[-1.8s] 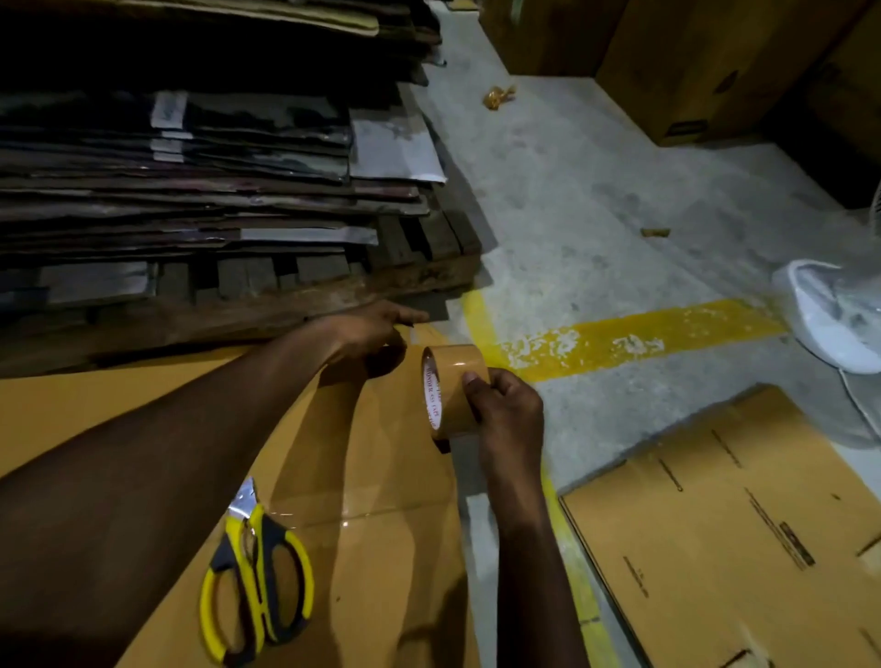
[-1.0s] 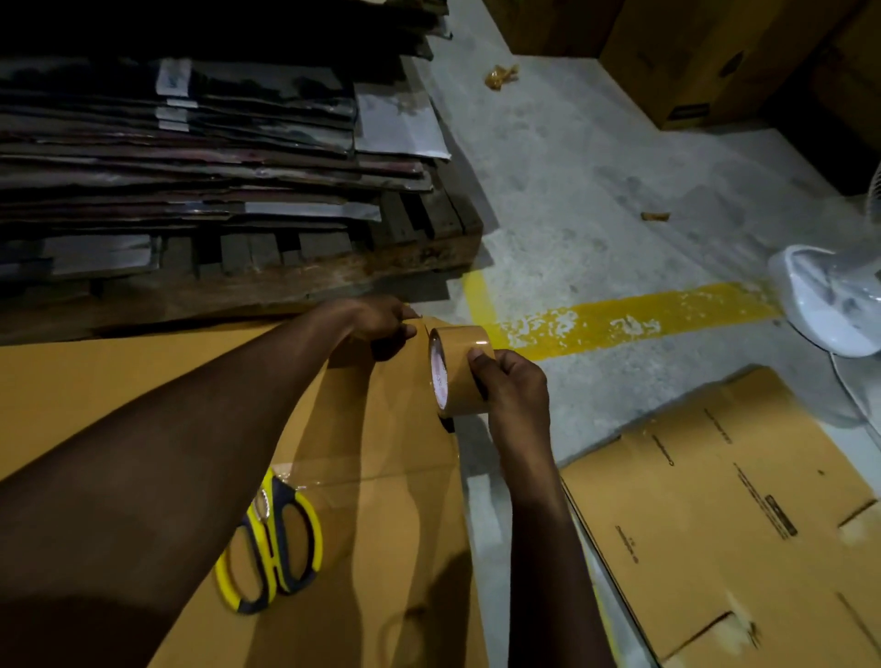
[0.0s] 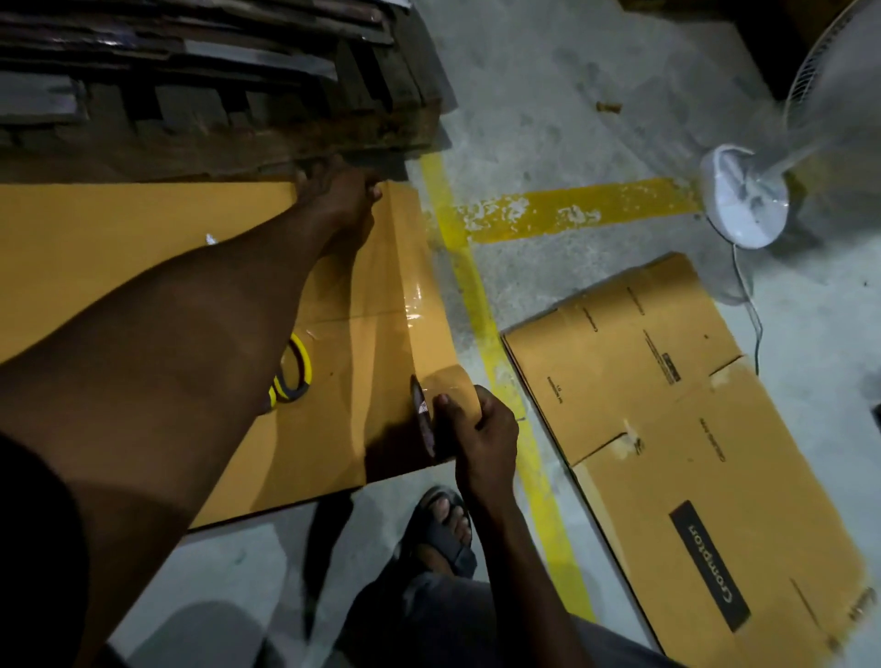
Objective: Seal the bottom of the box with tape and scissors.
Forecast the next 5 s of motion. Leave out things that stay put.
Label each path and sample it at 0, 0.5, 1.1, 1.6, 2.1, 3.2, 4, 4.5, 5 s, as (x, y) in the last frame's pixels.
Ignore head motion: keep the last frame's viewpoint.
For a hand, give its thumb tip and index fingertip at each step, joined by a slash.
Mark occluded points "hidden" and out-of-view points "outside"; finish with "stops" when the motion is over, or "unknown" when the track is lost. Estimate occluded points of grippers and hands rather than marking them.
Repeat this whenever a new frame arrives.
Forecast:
brown packing tape roll: (445, 412) (450, 425) (470, 470) (474, 510) (469, 525) (456, 498) (451, 496) (452, 500) (454, 505)
yellow and black scissors: (282, 365) (282, 365) (282, 365) (282, 365) (282, 365) (282, 365) (282, 365) (282, 365) (349, 414)
left hand: (373, 211)/(377, 183) (387, 466)/(382, 370) (356, 489)/(386, 386) (354, 488)/(386, 386) (355, 488)/(387, 386) (429, 393)/(425, 336) (403, 248)/(393, 188) (286, 342)/(264, 283) (328, 554)/(335, 483)
right hand: (445, 396)/(448, 421) (455, 403)/(451, 430) (468, 450)/(465, 473) (470, 465)/(469, 490) (461, 474)/(463, 492) (470, 448)/(479, 446) (429, 315)/(438, 275) (295, 378)/(291, 330) (363, 475)/(374, 413)

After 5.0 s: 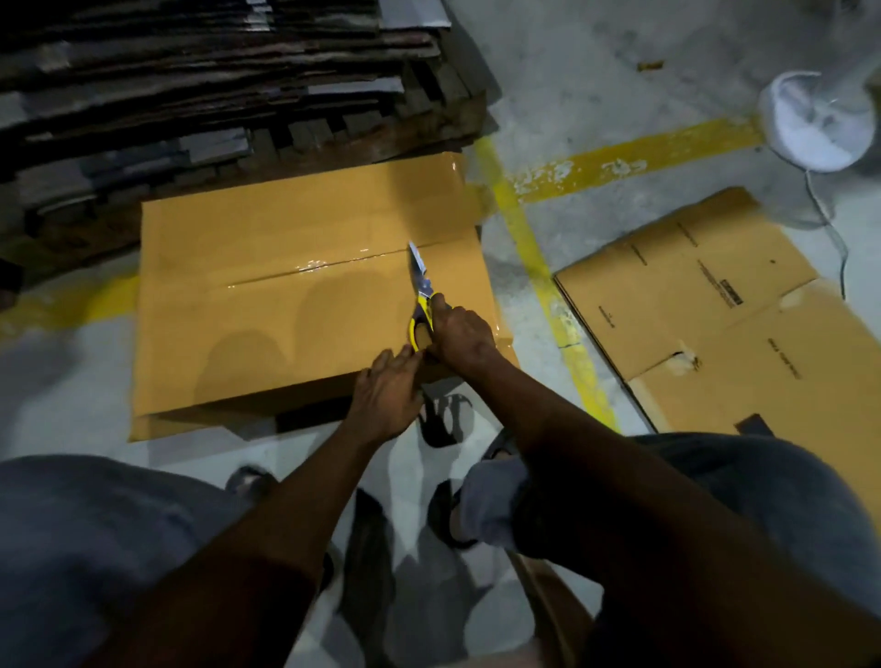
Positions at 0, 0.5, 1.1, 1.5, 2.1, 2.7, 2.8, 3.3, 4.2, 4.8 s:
brown packing tape roll: (504, 372) (505, 375) (508, 404) (524, 411) (519, 417) (520, 417) (519, 417) (520, 417) (497, 442) (385, 289)
yellow and black scissors: (423, 300) (496, 277) (439, 310) (549, 326) (594, 363) (575, 361) (570, 360) (562, 360) (564, 366) (474, 280)
left hand: (415, 390)/(417, 349) (519, 385)/(486, 372) (517, 382)/(485, 387) (524, 381)/(501, 374) (519, 382)/(516, 372) (519, 382)/(518, 372) (520, 381)/(518, 371) (520, 380)/(519, 370) (514, 415)/(511, 405) (400, 269)/(425, 235)
right hand: (435, 343)/(440, 304) (534, 292)/(525, 271) (468, 307)/(462, 282) (558, 355)/(565, 332) (601, 383)/(596, 377) (579, 380)/(581, 372) (574, 382)/(576, 370) (565, 377)/(565, 367) (571, 386)/(598, 371) (472, 291)/(505, 293)

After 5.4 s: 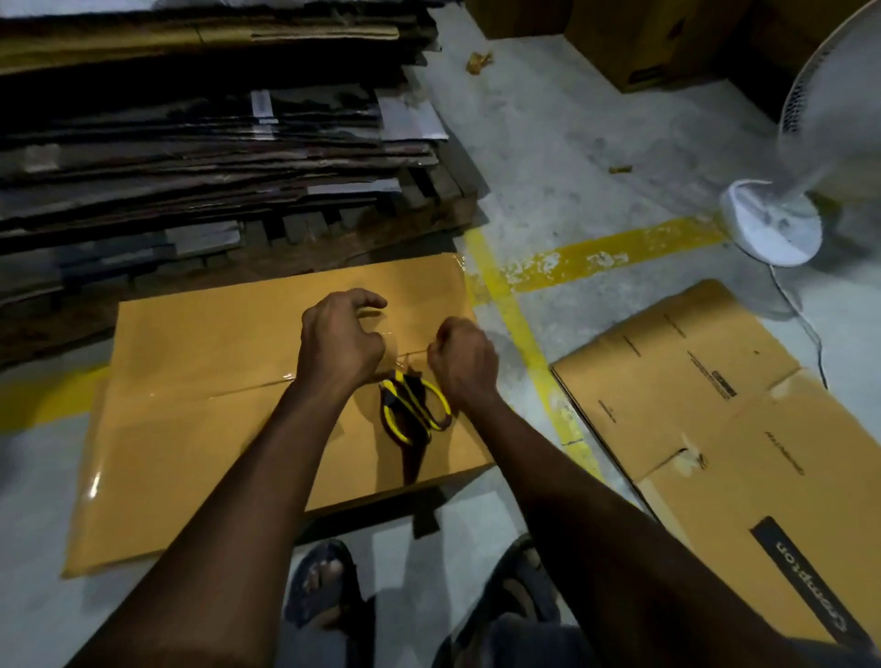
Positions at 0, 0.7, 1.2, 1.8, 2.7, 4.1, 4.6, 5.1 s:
brown packing tape roll: (372, 354) (363, 339) (387, 355) (392, 354) (419, 359) (420, 364) (402, 339) (392, 328)
left hand: (368, 329)/(381, 292) (365, 324)/(373, 288) (385, 335)/(401, 292) (398, 334)/(415, 292) (424, 341)/(441, 301) (428, 341)/(444, 299) (394, 321)/(405, 281) (390, 325)/(399, 291)
right hand: (433, 345)/(441, 341) (444, 269)/(458, 287) (479, 377)/(484, 381) (506, 457)/(507, 433) (511, 466)/(514, 439) (503, 443)/(521, 476) (483, 398)/(491, 376) (463, 270)/(449, 251)

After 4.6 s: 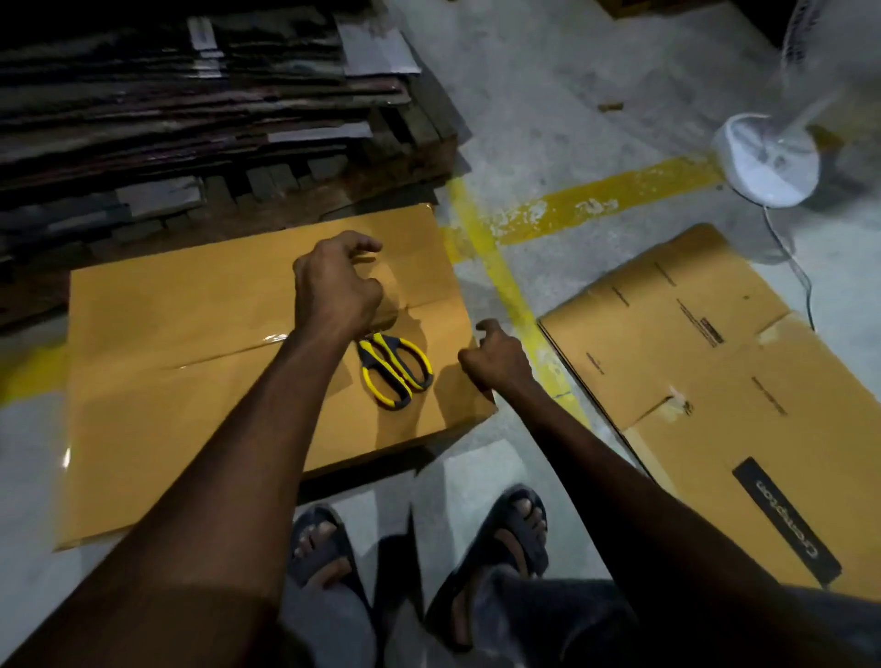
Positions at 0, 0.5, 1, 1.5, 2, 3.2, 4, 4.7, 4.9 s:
brown packing tape roll: (373, 299) (361, 280) (371, 280) (373, 282) (368, 262) (438, 486) (433, 453) (522, 395) (567, 375)
yellow and black scissors: (387, 362) (387, 362) (387, 362) (387, 362) (387, 362) (525, 392) (531, 412) (572, 403) (605, 432)
left hand: (364, 279)/(372, 235) (362, 285)/(369, 247) (372, 284)/(379, 246) (374, 284)/(379, 244) (378, 260)/(365, 208) (429, 448)/(455, 363) (416, 443)/(442, 372) (515, 360)/(534, 354) (557, 373)/(554, 346)
right hand: (465, 357)/(474, 334) (442, 224)/(428, 204) (441, 216)/(441, 226) (418, 223)/(441, 241) (418, 228)/(442, 219) (536, 433)/(527, 371) (551, 452)/(528, 395) (559, 426)/(551, 386) (569, 386)/(574, 371)

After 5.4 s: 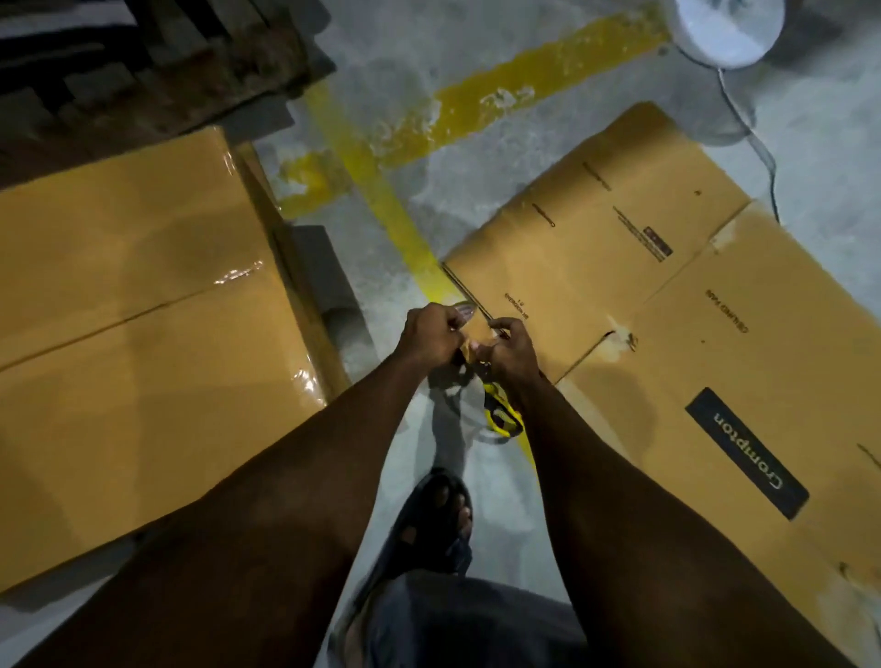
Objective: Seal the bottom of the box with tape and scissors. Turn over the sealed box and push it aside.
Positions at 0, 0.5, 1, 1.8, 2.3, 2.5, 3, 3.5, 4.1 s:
brown cardboard box: (131, 337) (131, 337) (131, 337) (208, 339) (136, 403) (152, 414) (202, 385) (220, 407) (43, 287)
yellow and black scissors: (498, 404) (496, 399) (451, 414) hidden hidden hidden hidden hidden hidden
left hand: (460, 335)/(460, 324) (464, 344)/(461, 311) (285, 259)/(285, 179) outside outside outside outside outside unknown
right hand: (467, 350)/(487, 332) (488, 332)/(495, 319) (383, 273)/(399, 250) (174, 242)/(264, 227) outside/(105, 240) (77, 326)/(165, 279) (126, 265)/(193, 222) (177, 288)/(288, 266) (5, 112)/(195, 184)

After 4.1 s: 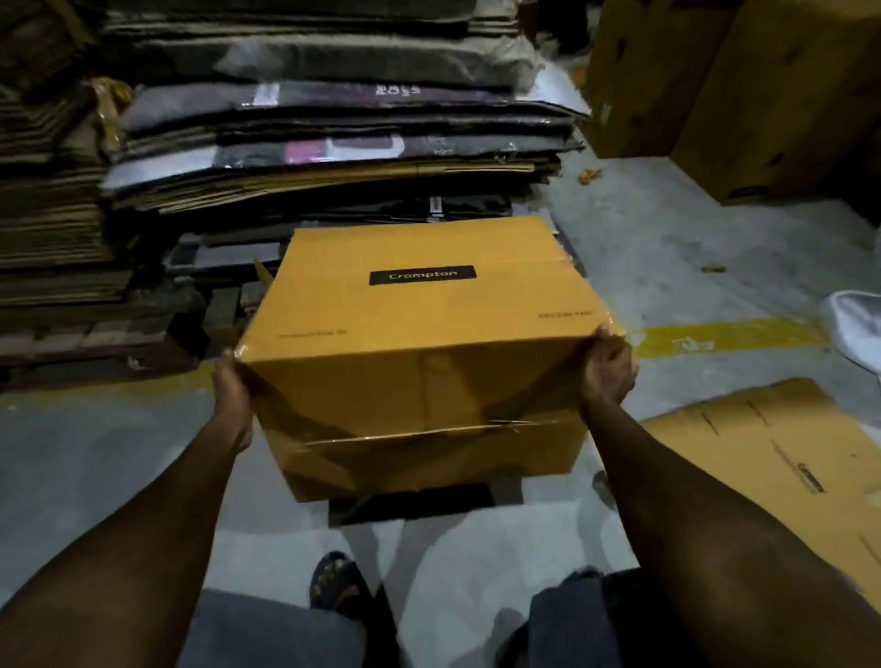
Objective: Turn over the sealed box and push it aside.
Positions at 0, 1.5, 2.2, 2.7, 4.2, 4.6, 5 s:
brown cardboard box: (424, 358) (418, 374) (418, 398) (406, 405) (428, 403) (427, 419) (433, 408)
left hand: (238, 357)/(264, 365) (255, 435)/(277, 444) (226, 453)/(254, 452) (203, 422)/(206, 428) (349, 462)/(364, 418) (353, 429)/(354, 423) (353, 434)/(358, 389)
right hand: (596, 331)/(603, 353) (596, 401)/(586, 409) (600, 416)/(576, 423) (577, 394)/(576, 389) (401, 288)/(413, 275) (401, 329)/(410, 306) (369, 356)/(351, 326)

